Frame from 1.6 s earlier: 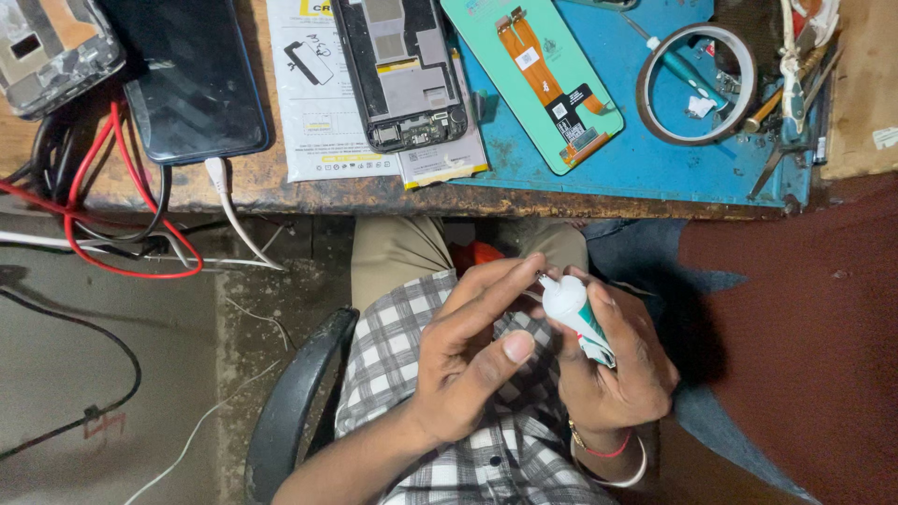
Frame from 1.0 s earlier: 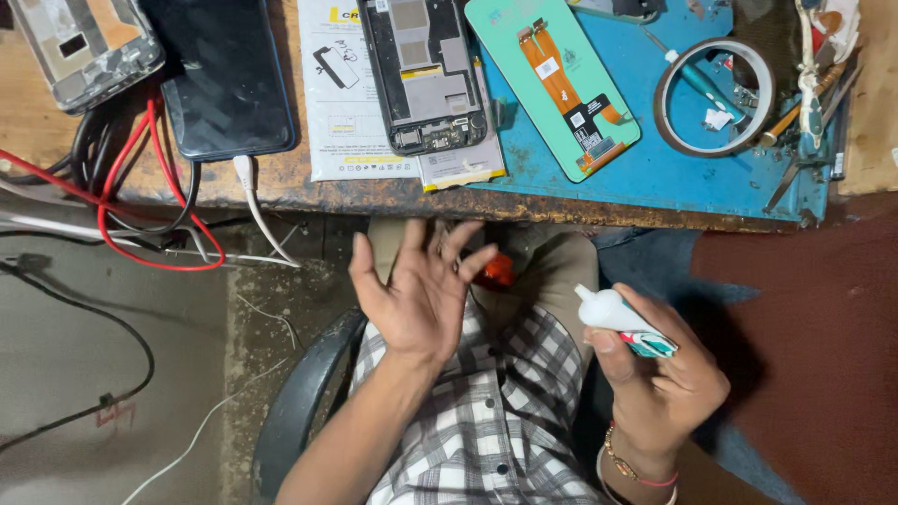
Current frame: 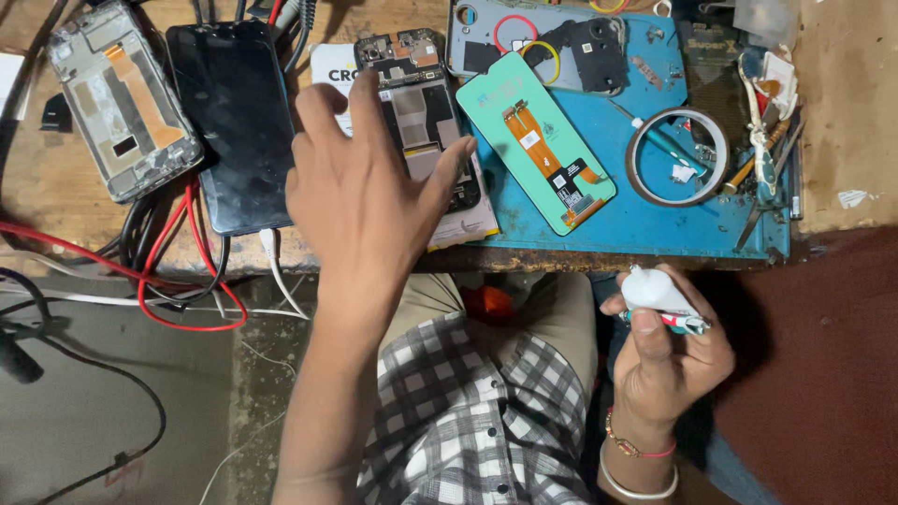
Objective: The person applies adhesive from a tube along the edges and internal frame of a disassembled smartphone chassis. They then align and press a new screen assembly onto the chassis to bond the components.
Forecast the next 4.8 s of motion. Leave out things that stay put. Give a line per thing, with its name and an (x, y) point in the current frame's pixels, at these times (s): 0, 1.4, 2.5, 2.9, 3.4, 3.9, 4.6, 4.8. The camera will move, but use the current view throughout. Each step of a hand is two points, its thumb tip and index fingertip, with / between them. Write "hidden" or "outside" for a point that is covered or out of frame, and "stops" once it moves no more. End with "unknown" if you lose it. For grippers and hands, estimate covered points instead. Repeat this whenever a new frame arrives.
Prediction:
white and teal adhesive tube: (659, 297) (652, 303) (617, 249) (627, 236) (539, 255) (523, 251) (516, 251) (514, 252)
black smartphone chassis with metal plate: (421, 119) (442, 249) (459, 358) (456, 347) (477, 341) (479, 356) (477, 348) (477, 346)
left hand: (463, 146)/(360, 79) (406, 232)/(488, 173) (389, 336)/(488, 290) (380, 323)/(488, 282) (418, 314)/(484, 284) (411, 333)/(502, 316) (422, 328)/(493, 293) (422, 328)/(487, 294)
right hand: (645, 312)/(658, 276) (639, 315)/(648, 283) (608, 268)/(632, 231) (615, 256)/(642, 221) (522, 263)/(554, 236) (506, 261)/(534, 227) (505, 264)/(528, 232) (505, 264)/(526, 232)

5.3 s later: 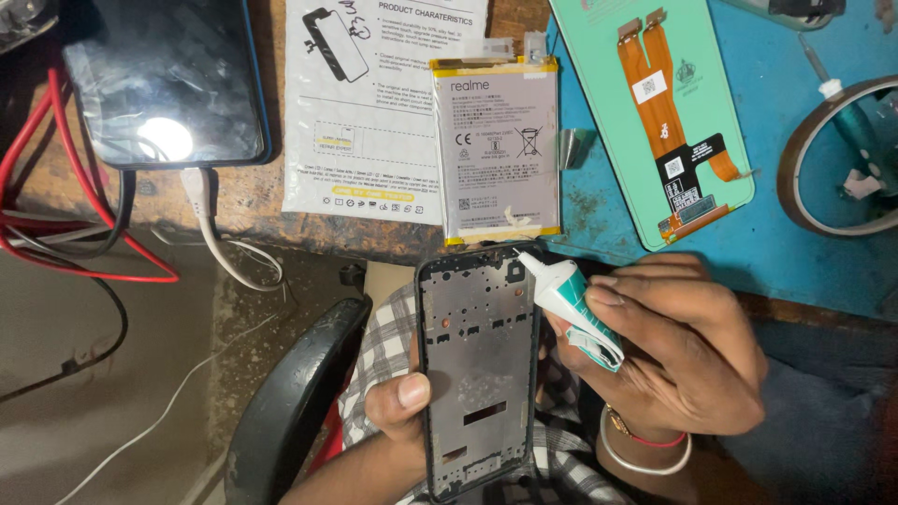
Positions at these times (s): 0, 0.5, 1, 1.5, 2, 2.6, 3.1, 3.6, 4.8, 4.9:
white and teal adhesive tube: (572, 306) (580, 305) (573, 305) (578, 299) (609, 293) (604, 293) (608, 293) (608, 290) (595, 317) (592, 318)
black smartphone chassis with metal plate: (480, 370) (477, 368) (477, 365) (479, 363) (481, 361) (481, 360) (480, 360) (477, 357) (522, 359) (520, 360)
left hand: (412, 384)/(508, 310) (413, 380)/(510, 306) (416, 382)/(515, 309) (417, 380)/(511, 305) (419, 380)/(510, 296) (422, 378)/(506, 290) (420, 379)/(504, 286) (417, 385)/(517, 279) (529, 440)/(481, 297) (526, 440)/(479, 299)
right hand: (550, 317)/(603, 286) (555, 318)/(610, 289) (555, 321)/(605, 284) (558, 316)/(608, 282) (586, 297)/(642, 273) (581, 298)/(634, 273) (582, 294)/(633, 275) (580, 298)/(633, 278) (567, 320)/(628, 309) (562, 321)/(623, 311)

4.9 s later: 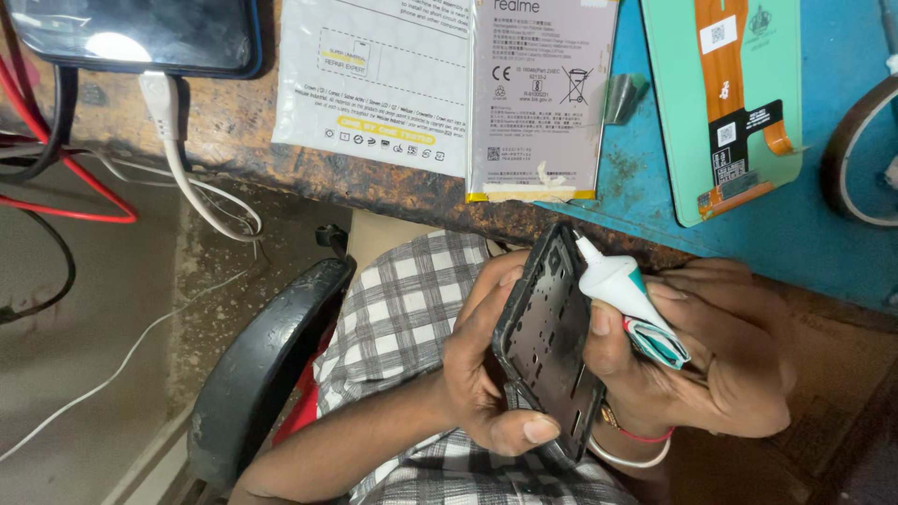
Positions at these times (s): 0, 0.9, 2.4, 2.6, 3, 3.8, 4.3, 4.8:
white and teal adhesive tube: (631, 304) (622, 300) (622, 304) (623, 306) (624, 315) (625, 328) (631, 342) (632, 356)
black smartphone chassis with metal plate: (550, 341) (551, 332) (543, 327) (543, 325) (547, 320) (550, 313) (558, 310) (560, 307)
left hand: (544, 424)/(515, 273) (552, 421)/(530, 275) (537, 409)/(520, 257) (539, 407)/(520, 256) (542, 407)/(520, 254) (546, 397)/(522, 230) (556, 394)/(532, 234) (561, 389)/(531, 230)
right hand: (601, 305)/(665, 300) (594, 296)/(652, 296) (592, 304)/(644, 293) (595, 307)/(649, 300) (597, 317)/(649, 308) (602, 328)/(645, 317) (609, 339)/(651, 329) (615, 353)/(656, 344)

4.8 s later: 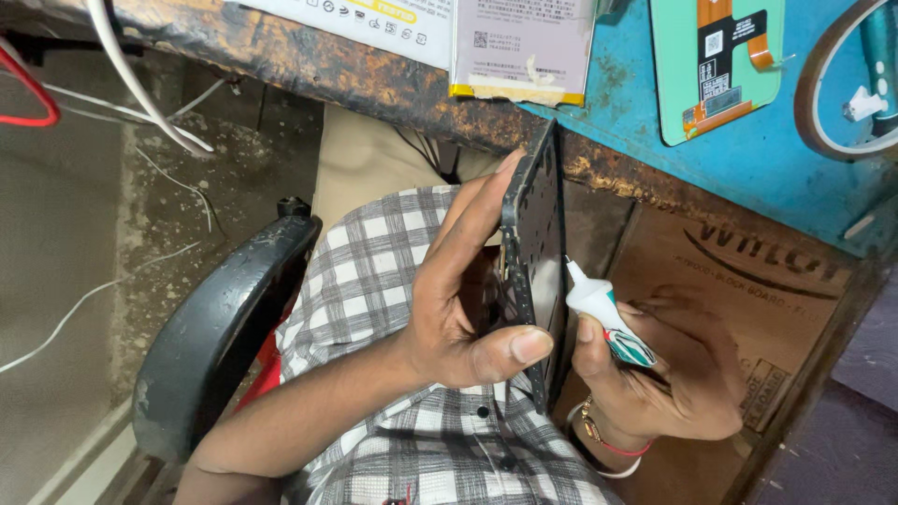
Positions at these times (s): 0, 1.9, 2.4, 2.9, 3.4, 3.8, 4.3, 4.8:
white and teal adhesive tube: (606, 317) (629, 185) (512, 99) (509, 108) (500, 116) (499, 128) (469, 216) (405, 229)
black smartphone chassis with metal plate: (535, 257) outside outside outside outside outside outside outside
left hand: (536, 340)/(505, 181) outside outside outside outside outside outside outside
right hand: (590, 313)/(629, 305) (602, 204)/(659, 156) (462, 99)/(542, 77) (458, 103)/(538, 87) (456, 111)/(529, 91) (464, 120)/(522, 96) (468, 206)/(508, 173) (398, 226)/(441, 182)

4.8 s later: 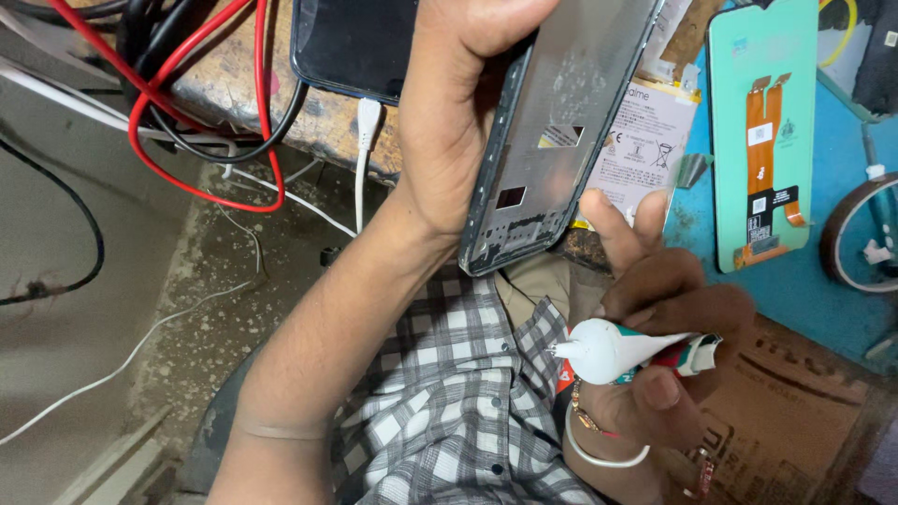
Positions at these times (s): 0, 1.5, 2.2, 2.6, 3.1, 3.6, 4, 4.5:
white and teal adhesive tube: (631, 352) (639, 271) (634, 280) (637, 300) (647, 279) (642, 277) (638, 281) (629, 283)
black smartphone chassis with metal plate: (564, 98) (557, 94) (556, 96) (541, 108) (400, 110) stops
left hand: (592, 103)/(543, 24) (566, 111)/(517, 2) (547, 111)/outside (502, 95)/outside (448, 111)/(397, 13) (443, 121)/(397, 17) (473, 206)/(472, 74) (471, 226)/(487, 91)
right hand: (654, 360)/(646, 317) (624, 271)/(663, 254) (616, 276)/(658, 262) (623, 297)/(660, 271) (640, 276)/(666, 265) (627, 275)/(658, 253) (627, 277)/(655, 258) (619, 281)/(647, 262)

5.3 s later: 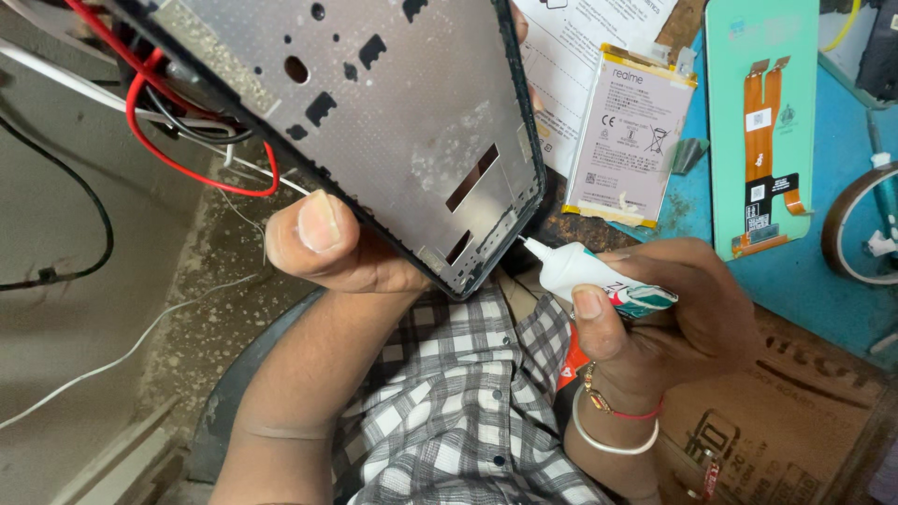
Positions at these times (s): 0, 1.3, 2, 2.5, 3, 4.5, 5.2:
white and teal adhesive tube: (599, 279) (596, 274) (670, 278) (640, 264) (620, 285) (673, 305) (593, 304)
black smartphone chassis with metal plate: (393, 102) (384, 105) (346, 123) (346, 125) (343, 115) (409, 113) (423, 111)
left hand: (438, 235)/(475, 107) (428, 238)/(484, 100) (384, 249)/(467, 100) (363, 256)/(459, 93) (367, 271)/(457, 101) (453, 286)/(513, 219) (455, 278)/(532, 198)
right hand: (586, 279)/(623, 258) (583, 272)/(618, 249) (738, 313)/(668, 259) (700, 297)/(659, 221) (673, 318)/(633, 265) (704, 359)/(688, 286) (631, 347)/(610, 280)

